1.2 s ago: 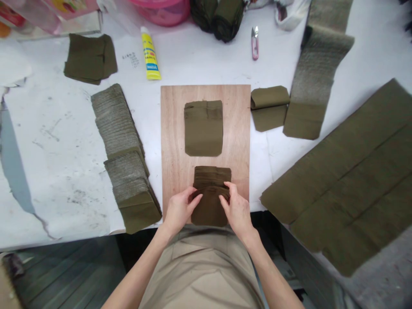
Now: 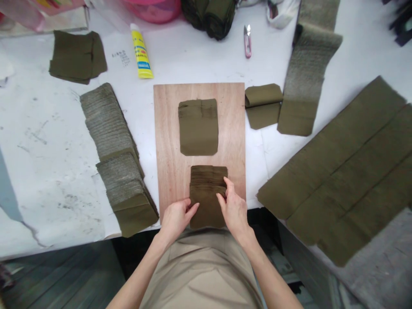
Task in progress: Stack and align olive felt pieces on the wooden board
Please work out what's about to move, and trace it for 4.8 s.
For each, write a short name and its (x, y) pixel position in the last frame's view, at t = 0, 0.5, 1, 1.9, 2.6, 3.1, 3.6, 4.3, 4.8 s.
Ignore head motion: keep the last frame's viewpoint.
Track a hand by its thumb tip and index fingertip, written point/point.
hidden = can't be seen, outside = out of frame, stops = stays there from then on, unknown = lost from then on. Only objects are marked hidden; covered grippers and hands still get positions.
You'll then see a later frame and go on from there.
left hand: (197, 205)/(192, 214) (197, 204)/(188, 215) (196, 205)/(188, 215) (195, 204)/(186, 195) (199, 200)/(215, 190) (201, 200)/(210, 193) (198, 200)/(192, 196) (196, 200)/(186, 211) (196, 200)/(186, 210)
right hand: (221, 194)/(226, 178) (222, 192)/(225, 182) (223, 192)/(224, 184) (221, 192)/(221, 192) (225, 199)/(219, 199) (226, 199)/(219, 195) (220, 197)/(222, 184) (220, 196)/(226, 177) (220, 194)/(226, 177)

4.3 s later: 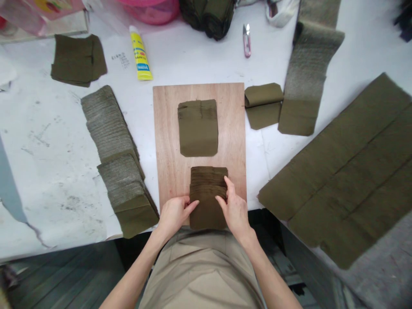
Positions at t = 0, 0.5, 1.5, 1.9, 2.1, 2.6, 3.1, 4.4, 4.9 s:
left hand: (197, 201)/(187, 212) (197, 201)/(187, 211) (195, 195)/(196, 184) (196, 194)/(194, 195) (196, 194)/(195, 194) (198, 193)/(193, 193) (197, 192)/(191, 190) (201, 196)/(201, 190) (202, 192)/(202, 179)
right hand: (220, 197)/(227, 177) (221, 195)/(227, 178) (215, 193)/(214, 194) (224, 197)/(226, 181) (224, 197)/(226, 180) (224, 197)/(228, 178) (224, 196)/(228, 178) (223, 187)/(222, 180) (221, 188)/(220, 182)

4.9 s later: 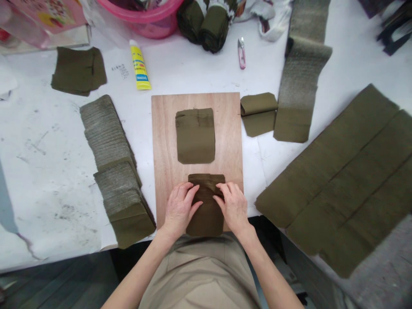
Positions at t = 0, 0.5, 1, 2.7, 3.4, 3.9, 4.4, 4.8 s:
bunch of olive felt pieces: (206, 213) (206, 214) (206, 216) hidden outside outside outside outside
left hand: (199, 200)/(199, 187) (198, 199)/(202, 185) (199, 200)/(200, 196) unknown

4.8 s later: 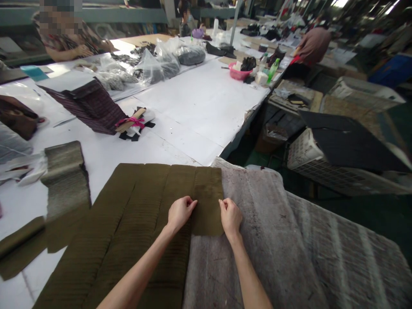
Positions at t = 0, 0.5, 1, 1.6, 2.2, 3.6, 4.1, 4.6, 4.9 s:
left hand: (195, 201)/(191, 208) (196, 201)/(191, 209) (195, 202)/(191, 209) (202, 200)/(201, 195) (219, 213)/(214, 190) (221, 213)/(219, 192) unknown
right hand: (222, 200)/(221, 206) (221, 200)/(222, 206) (221, 200)/(222, 206) (221, 201)/(222, 206) (210, 192)/(207, 183) (219, 165)/(219, 154) unknown

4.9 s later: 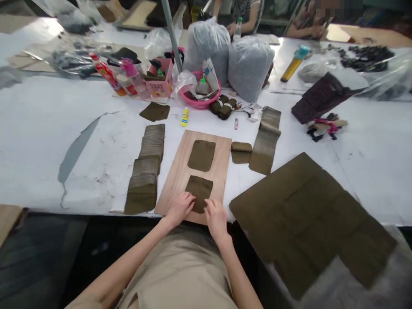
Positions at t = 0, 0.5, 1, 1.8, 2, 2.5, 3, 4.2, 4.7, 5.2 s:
left hand: (193, 203)/(196, 202) (183, 206)/(189, 204) (185, 209)/(191, 208) (192, 199)/(195, 199) (192, 198)/(194, 199) (193, 193)/(197, 186) (194, 192)/(194, 189) (190, 197)/(188, 199) stops
right hand: (210, 208)/(205, 203) (198, 206)/(193, 201) (201, 206)/(196, 202) (204, 189)/(204, 188) (204, 189)/(204, 190) (201, 193)/(200, 194) (206, 198)/(211, 191) (207, 198)/(214, 188) stops

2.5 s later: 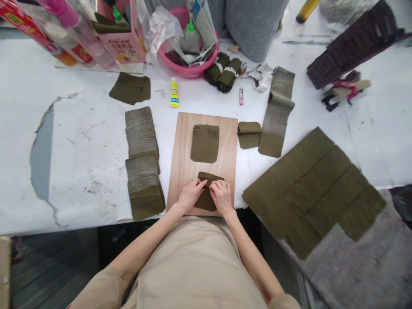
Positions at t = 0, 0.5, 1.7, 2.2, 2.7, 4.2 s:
left hand: (202, 189)/(206, 181) (203, 188)/(202, 184) (200, 192)/(197, 194) (199, 191)/(197, 193) (200, 191)/(195, 195) (200, 191)/(206, 182)
right hand: (211, 188)/(210, 189) (217, 191)/(221, 182) (218, 192)/(224, 180) (218, 191)/(225, 180) (218, 191)/(225, 180) (219, 190)/(218, 190)

